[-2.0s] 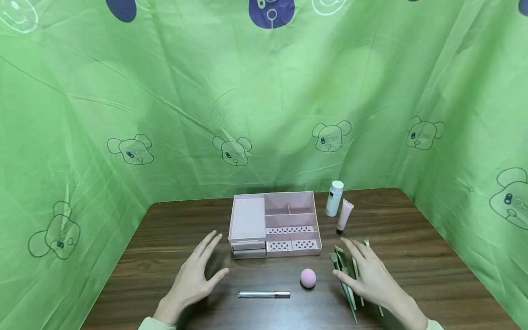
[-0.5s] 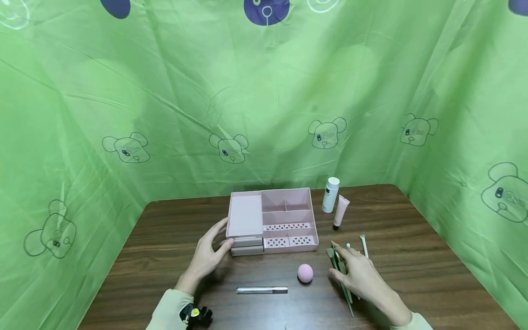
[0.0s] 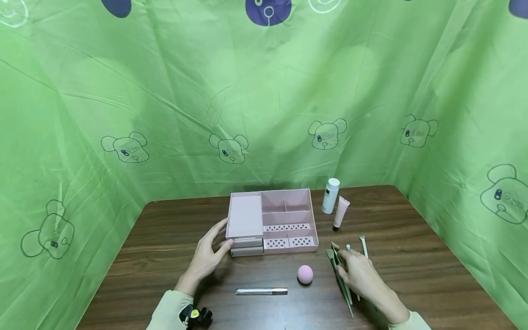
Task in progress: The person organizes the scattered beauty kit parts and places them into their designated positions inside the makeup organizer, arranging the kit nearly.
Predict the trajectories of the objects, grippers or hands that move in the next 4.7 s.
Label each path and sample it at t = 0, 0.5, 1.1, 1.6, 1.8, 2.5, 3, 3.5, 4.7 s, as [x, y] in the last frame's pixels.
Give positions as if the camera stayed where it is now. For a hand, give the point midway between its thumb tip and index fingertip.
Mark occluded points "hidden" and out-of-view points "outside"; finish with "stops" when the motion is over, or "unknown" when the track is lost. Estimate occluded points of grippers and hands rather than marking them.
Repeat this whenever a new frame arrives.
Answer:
wide makeup brush with pale handle: [342, 271] [342, 272] [342, 273] [345, 270] [344, 267] [331, 247] [312, 233] [293, 219] [256, 209]
right hand: [338, 262] [339, 264] [339, 267] [341, 262] [340, 258] [328, 240] [309, 227] [289, 213] [247, 200]

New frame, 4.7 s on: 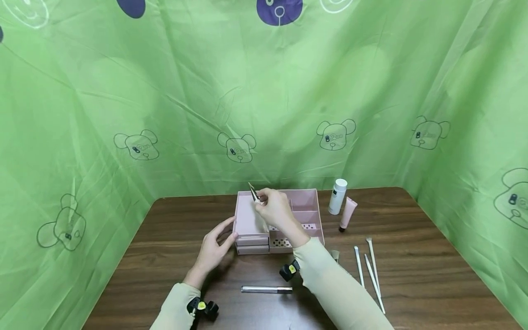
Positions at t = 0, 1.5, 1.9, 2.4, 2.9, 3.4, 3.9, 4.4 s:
wide makeup brush with pale handle: [262, 208] [241, 218] stops
right hand: [254, 199] [241, 202] [242, 201] [250, 204] [268, 209] [285, 212] [301, 219] [316, 228]

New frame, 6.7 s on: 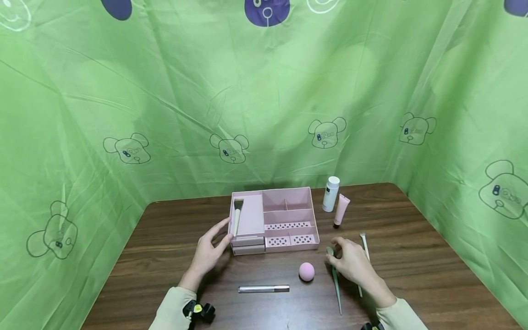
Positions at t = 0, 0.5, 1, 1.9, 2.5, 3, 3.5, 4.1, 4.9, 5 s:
green-handled makeup brush: [336, 280] [336, 280] [340, 280] [341, 278] [341, 271] [339, 265] [329, 256] [308, 243] [280, 229] [278, 228]
right hand: [329, 250] [330, 255] [332, 260] [332, 257] [334, 250] [332, 243] [321, 234] [300, 221] [274, 208] [272, 208]

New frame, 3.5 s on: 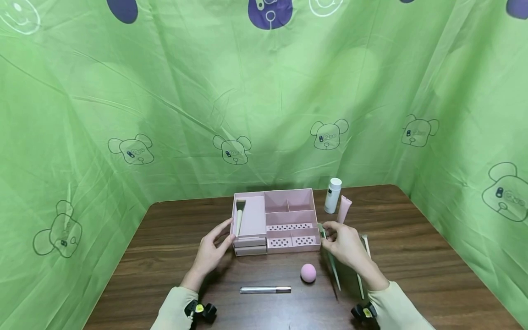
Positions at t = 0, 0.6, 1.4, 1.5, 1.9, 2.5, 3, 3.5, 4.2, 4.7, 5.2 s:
green-handled makeup brush: [331, 258] [310, 244] [282, 230] [280, 229] [273, 226] [262, 224] [254, 221] [248, 220] stops
right hand: [323, 235] [302, 222] [276, 209] [274, 209] [266, 206] [255, 203] [246, 202] [245, 199] [246, 199] [250, 199] [259, 200]

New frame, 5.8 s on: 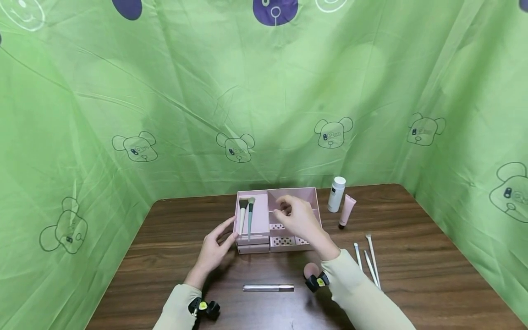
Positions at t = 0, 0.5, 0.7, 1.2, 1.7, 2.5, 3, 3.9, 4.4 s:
right hand: [275, 208] [290, 212] [296, 216] [303, 220] [315, 225] [343, 232] [361, 236] [375, 245] [375, 251]

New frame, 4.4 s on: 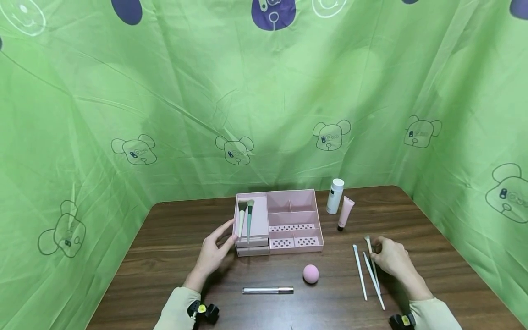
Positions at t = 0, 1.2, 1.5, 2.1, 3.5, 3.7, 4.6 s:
slim white angled makeup brush: [374, 263] [381, 263] [378, 260] [363, 253] [317, 234] [307, 230] [288, 225]
right hand: [374, 252] [375, 252] [371, 248] [358, 243] [312, 222] [302, 220] [282, 213]

